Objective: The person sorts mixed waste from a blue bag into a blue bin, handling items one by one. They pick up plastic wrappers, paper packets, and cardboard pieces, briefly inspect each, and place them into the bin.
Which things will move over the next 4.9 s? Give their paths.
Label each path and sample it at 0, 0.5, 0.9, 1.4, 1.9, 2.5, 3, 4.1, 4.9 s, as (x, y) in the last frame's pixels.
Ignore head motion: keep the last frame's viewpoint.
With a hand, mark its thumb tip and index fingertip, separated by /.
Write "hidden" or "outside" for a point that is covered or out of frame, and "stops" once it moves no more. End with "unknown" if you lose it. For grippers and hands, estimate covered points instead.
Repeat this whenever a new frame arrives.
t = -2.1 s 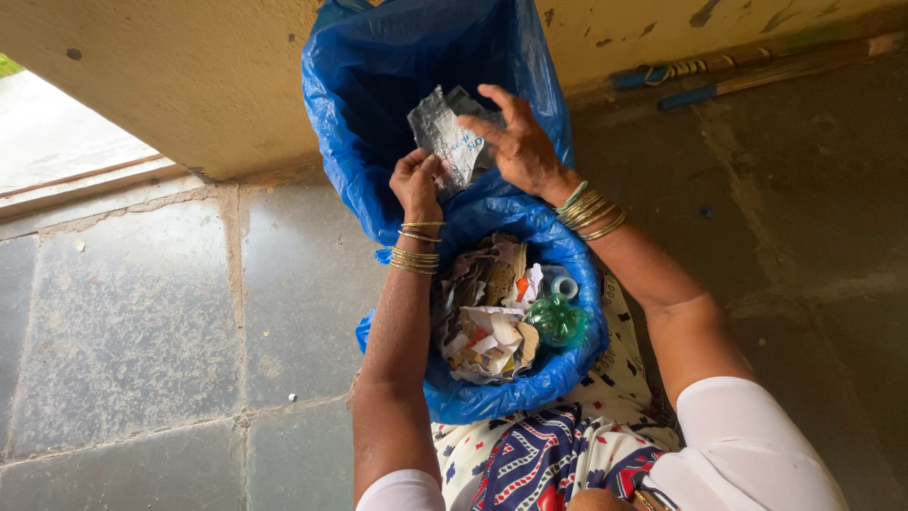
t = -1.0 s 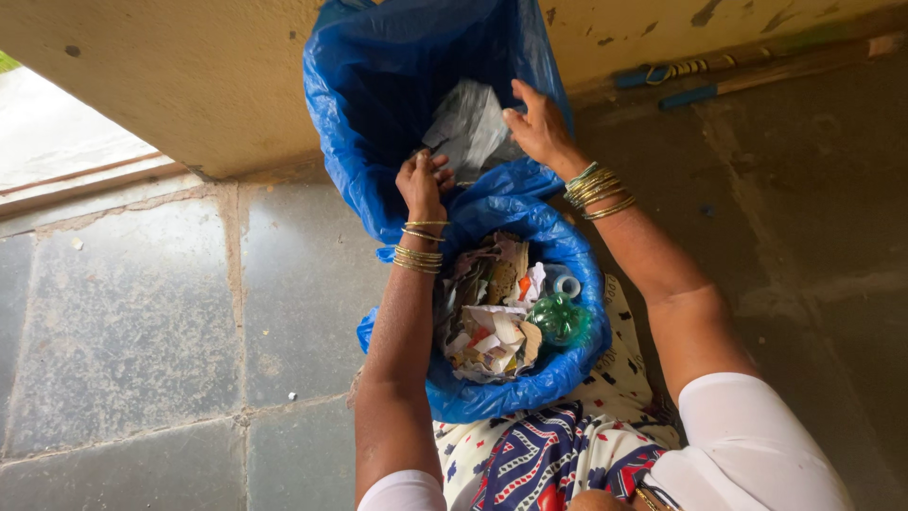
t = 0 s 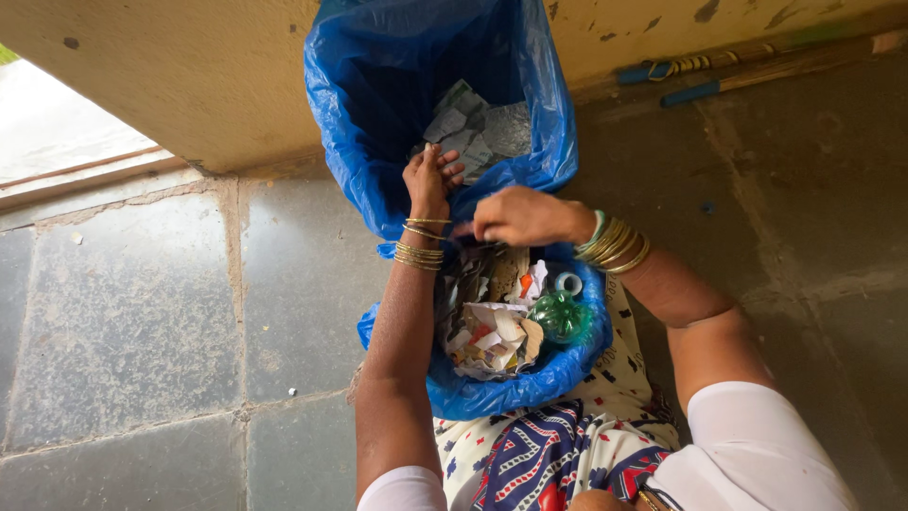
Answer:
thin pink wrapper strip: (463, 230) (493, 162) (513, 134) (499, 99) (491, 140) (491, 140) (491, 140) hidden hidden
left hand: (430, 144)/(441, 147) (486, 163)/(493, 161) (477, 159)/(483, 164) (432, 149)/(433, 146) (430, 148)/(436, 147) (438, 146)/(445, 146) (456, 145)/(462, 146) (474, 151)/(475, 147) (470, 151)/(479, 150)
right hand: (486, 236)/(485, 236) (523, 140)/(509, 148) (565, 96)/(551, 103) (518, 115)/(500, 92) (486, 192)/(485, 194) (487, 253)/(479, 249) (494, 259)/(493, 256) (499, 258)/(493, 255) (471, 239)/(464, 241)

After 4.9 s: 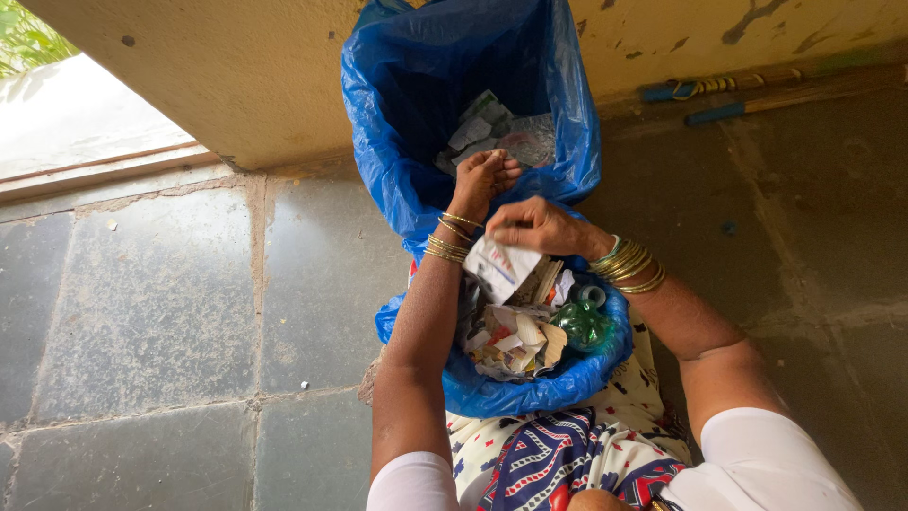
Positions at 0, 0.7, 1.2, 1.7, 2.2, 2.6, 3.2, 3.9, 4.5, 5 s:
white phone-print packet: (501, 265) (545, 132) (465, 130) (476, 134) (525, 134) (518, 134) (521, 125) stops
small corrugated cardboard piece: hidden hidden (526, 168) (511, 278) (511, 278) (511, 278) (509, 284) (504, 183) (490, 151) (470, 147)
left hand: (497, 153)/(505, 153) (442, 140)/(499, 141) (441, 139)/(444, 133) (455, 145)/(451, 133) (483, 145)/(484, 144) (449, 136)/(456, 138) (430, 145)/(448, 145) (442, 134)/(476, 143) (479, 147)/(481, 150) (462, 149)/(447, 129)
right hand: (496, 238)/(489, 239) (546, 158)/(546, 137) (527, 172)/(528, 148) (499, 247)/(488, 240) (521, 171)/(516, 158) (526, 175)/(518, 162) (508, 278)/(487, 269) (511, 183)/(503, 166) (526, 160)/(527, 132) (513, 178)/(503, 172)

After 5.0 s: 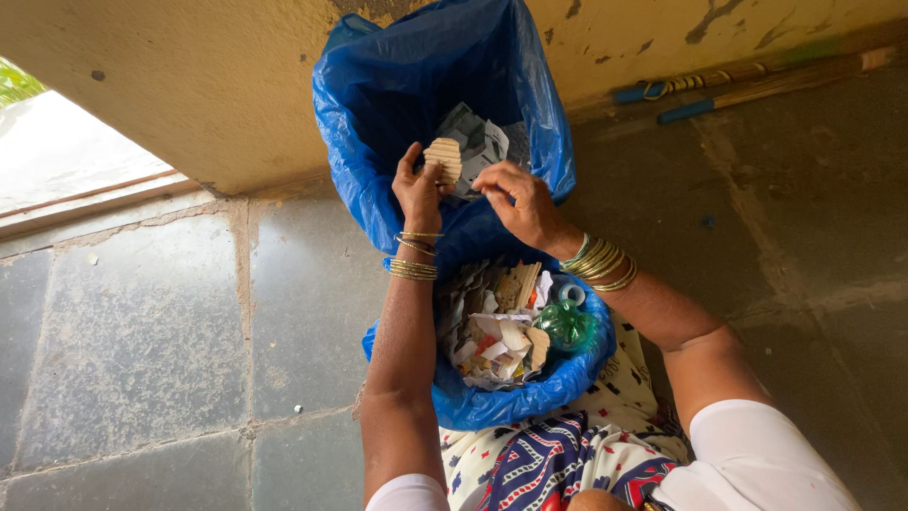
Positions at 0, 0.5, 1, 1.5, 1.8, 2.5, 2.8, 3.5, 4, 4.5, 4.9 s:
small corrugated cardboard piece: (443, 162) (460, 172) (499, 154) stops
orange printed food packet: hidden hidden hidden hidden (444, 245) (466, 167) (423, 157) (475, 191) (441, 175) (422, 170) (423, 158)
white paper slip: hidden hidden hidden hidden (501, 248) (507, 205) (507, 197) (512, 201) (511, 190) stops
small tan cardboard scrap: hidden hidden hidden hidden hidden hidden (487, 164) (494, 176) (449, 150) (426, 154) hidden
left hand: (437, 164)/(420, 145) (438, 154)/(450, 162) (412, 153)/(428, 157) (414, 155)/(433, 159) (418, 152)/(443, 158) (455, 164)/(465, 161) (426, 173)/(411, 138) (483, 173)/(487, 187) (443, 159)/(447, 167) (422, 158)/(421, 171) (425, 178)/(409, 132)
right hand: (485, 191)/(475, 185) (487, 192)/(473, 172) (481, 195)/(468, 187) (479, 296)/(467, 290) (471, 233)/(471, 226) (497, 180)/(499, 168) (500, 175)/(503, 146) (510, 167)/(501, 162) (503, 168)/(509, 148) (504, 166)/(507, 148) (512, 162)/(508, 142)

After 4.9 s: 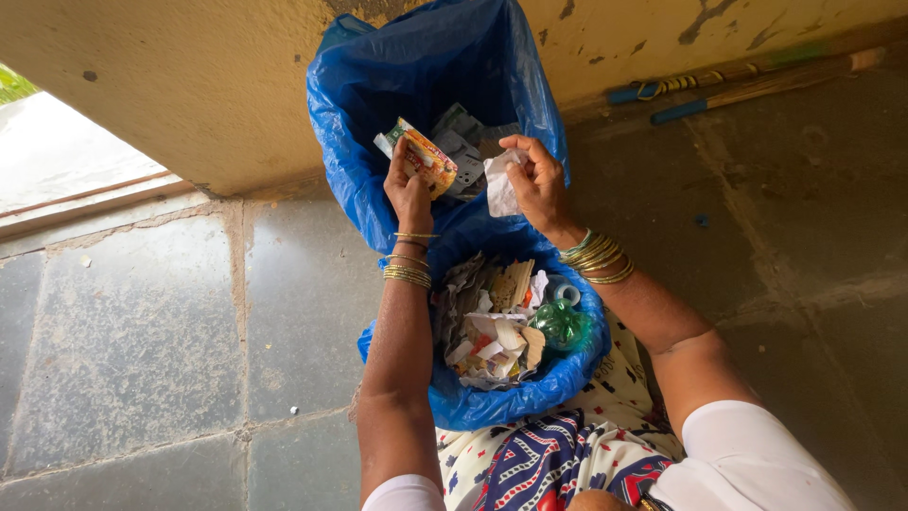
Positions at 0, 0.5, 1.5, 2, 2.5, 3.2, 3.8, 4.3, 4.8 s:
orange printed food packet: (418, 159) (421, 174) (438, 164) stops
white paper slip: (504, 185) (502, 181) (420, 179) stops
crumpled white paper: hidden hidden hidden hidden (450, 284) (484, 328) (472, 327) hidden hidden
large corrugated cardboard piece: hidden hidden hidden hidden hidden hidden (493, 262) (495, 210) (494, 198)
shiny clear plastic bag: hidden hidden hidden hidden hidden (490, 258) (473, 230) (481, 180) (503, 173)
left hand: (420, 180)/(404, 134) (417, 182)/(399, 147) (475, 184)/(483, 190) (482, 190)/(484, 199) (472, 180)/(483, 188) (476, 179)/(485, 188) (469, 172)/(484, 180) (449, 156)/(481, 171) (480, 193)/(484, 183)
right hand: (507, 162)/(503, 143) (512, 162)/(507, 157) (480, 287)/(459, 283) (470, 294)/(455, 298) (490, 266)/(472, 268) (499, 263)/(487, 257) (495, 217)/(494, 207) (512, 168)/(516, 162) (520, 152)/(518, 144)

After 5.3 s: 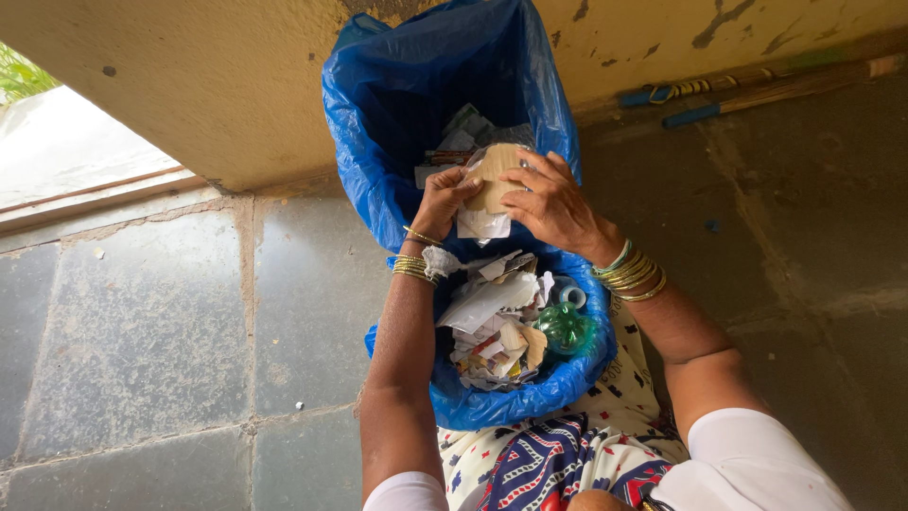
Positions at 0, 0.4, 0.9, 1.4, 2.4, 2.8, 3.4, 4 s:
large corrugated cardboard piece: (497, 177) (494, 174) (491, 171) (529, 131) hidden hidden (512, 135) (512, 135)
shiny clear plastic bag: (480, 159) (476, 158) (478, 159) (496, 174) (507, 120) (476, 106) hidden hidden
creased white paper piece: (484, 223) (483, 221) (487, 216) (494, 200) (483, 207) (486, 207) (464, 184) (482, 144)
left hand: (480, 181)/(483, 180) (476, 175)/(479, 181) (478, 177)/(482, 180) (483, 185)/(485, 184) (486, 182)/(485, 184) (488, 190)/(489, 187) (451, 167)/(463, 170) (435, 161)/(459, 169)
right hand: (511, 218)/(507, 204) (516, 216)/(505, 185) (516, 194)/(505, 171) (555, 139)/(551, 124) (550, 119)/(545, 88) (498, 127)/(513, 80) (499, 186)/(480, 184) (455, 268)/(428, 243)

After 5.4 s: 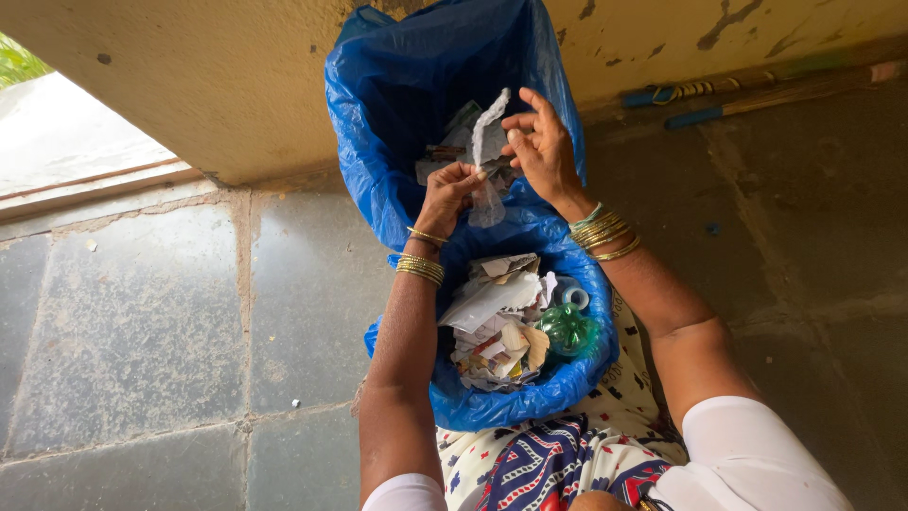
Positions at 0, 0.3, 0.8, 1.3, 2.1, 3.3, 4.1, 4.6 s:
twisted white tissue strip: (482, 135) (452, 136) (494, 117) stops
translucent rectangular plastic pouch: (488, 301) (488, 301) (488, 301) (473, 311) (488, 192) (461, 166) (454, 155) (470, 153)
left hand: (484, 174)/(480, 177) (476, 168)/(470, 172) (448, 158)/(464, 167) (455, 162)/(466, 168) (442, 153)/(472, 162) (454, 167)/(455, 170) (457, 154)/(459, 167) (467, 160)/(469, 162)
right hand: (511, 131)/(521, 94) (482, 186)/(479, 148) (484, 184)/(482, 173) (490, 321)/(474, 293) (507, 169)/(494, 149) (488, 184)/(483, 164) (462, 186)/(471, 168) (484, 165)/(487, 166)

